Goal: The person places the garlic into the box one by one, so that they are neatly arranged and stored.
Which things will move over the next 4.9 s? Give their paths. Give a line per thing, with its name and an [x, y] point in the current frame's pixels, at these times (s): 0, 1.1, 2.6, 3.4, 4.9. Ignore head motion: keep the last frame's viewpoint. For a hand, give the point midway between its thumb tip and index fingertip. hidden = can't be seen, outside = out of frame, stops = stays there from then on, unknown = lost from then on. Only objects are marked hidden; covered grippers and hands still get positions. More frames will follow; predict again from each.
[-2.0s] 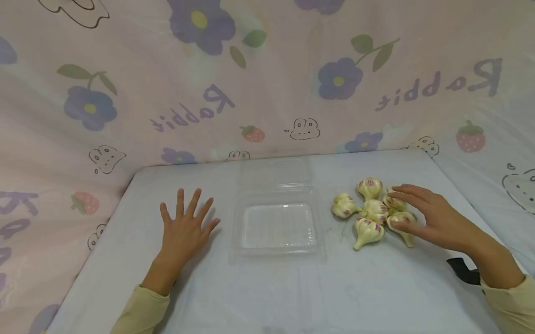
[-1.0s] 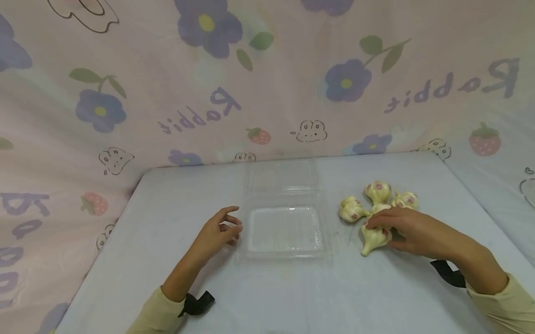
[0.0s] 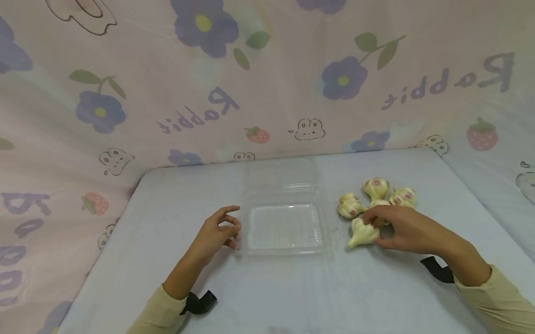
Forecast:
garlic bulb: [364, 232] [353, 234] [352, 230] [351, 229] [337, 203]
right hand: [373, 235] [363, 231] [356, 231] [357, 232] [344, 205]

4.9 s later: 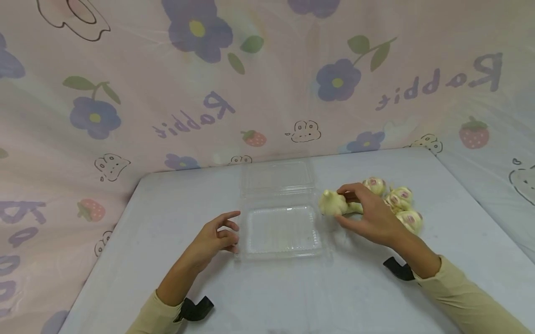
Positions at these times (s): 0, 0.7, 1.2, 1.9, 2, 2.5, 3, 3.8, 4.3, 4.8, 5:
garlic bulb: [334, 204] [317, 209] [304, 208] [280, 210] [276, 210] [262, 211] [262, 215] [256, 218] stops
right hand: [340, 206] [321, 210] [308, 210] [282, 212] [279, 212] [265, 212] stops

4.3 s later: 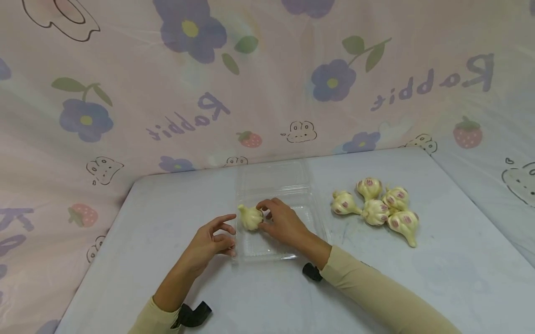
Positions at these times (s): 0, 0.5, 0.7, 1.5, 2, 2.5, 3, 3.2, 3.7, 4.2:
garlic bulb: [343, 203] [343, 203] [343, 203] [343, 203] [343, 203] [343, 203] [341, 204] [340, 206] [339, 212] [335, 214]
right hand: [259, 219] [259, 219] [259, 218] [256, 218] [273, 212] [333, 199] [349, 203] [347, 208] [344, 211] [343, 208]

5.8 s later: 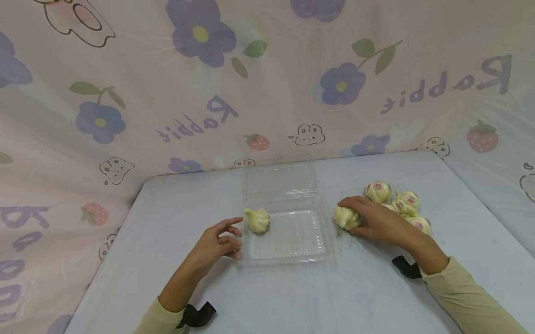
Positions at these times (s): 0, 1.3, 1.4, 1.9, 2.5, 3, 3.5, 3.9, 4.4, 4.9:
garlic bulb: [347, 217] [348, 215] [348, 215] [345, 214] [345, 216] [345, 218] [348, 210] [351, 207] [354, 203] [349, 201]
right hand: [349, 220] [349, 216] [349, 216] [350, 215] [349, 217] [348, 220] [351, 212] [354, 209] [356, 203] [350, 201]

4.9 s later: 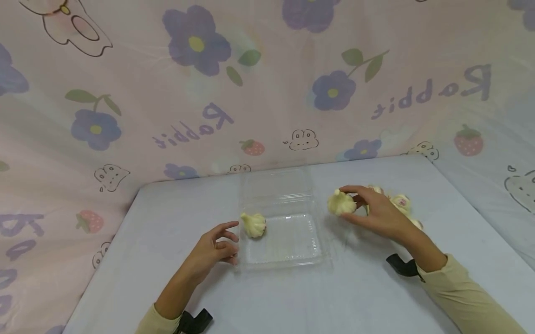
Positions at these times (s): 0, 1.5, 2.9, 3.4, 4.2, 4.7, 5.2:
garlic bulb: [342, 204] [318, 209] [289, 215] [283, 216] [277, 219] [278, 221] [280, 223]
right hand: [343, 203] [320, 209] [289, 216] [283, 218] [277, 220] [281, 223] [282, 225]

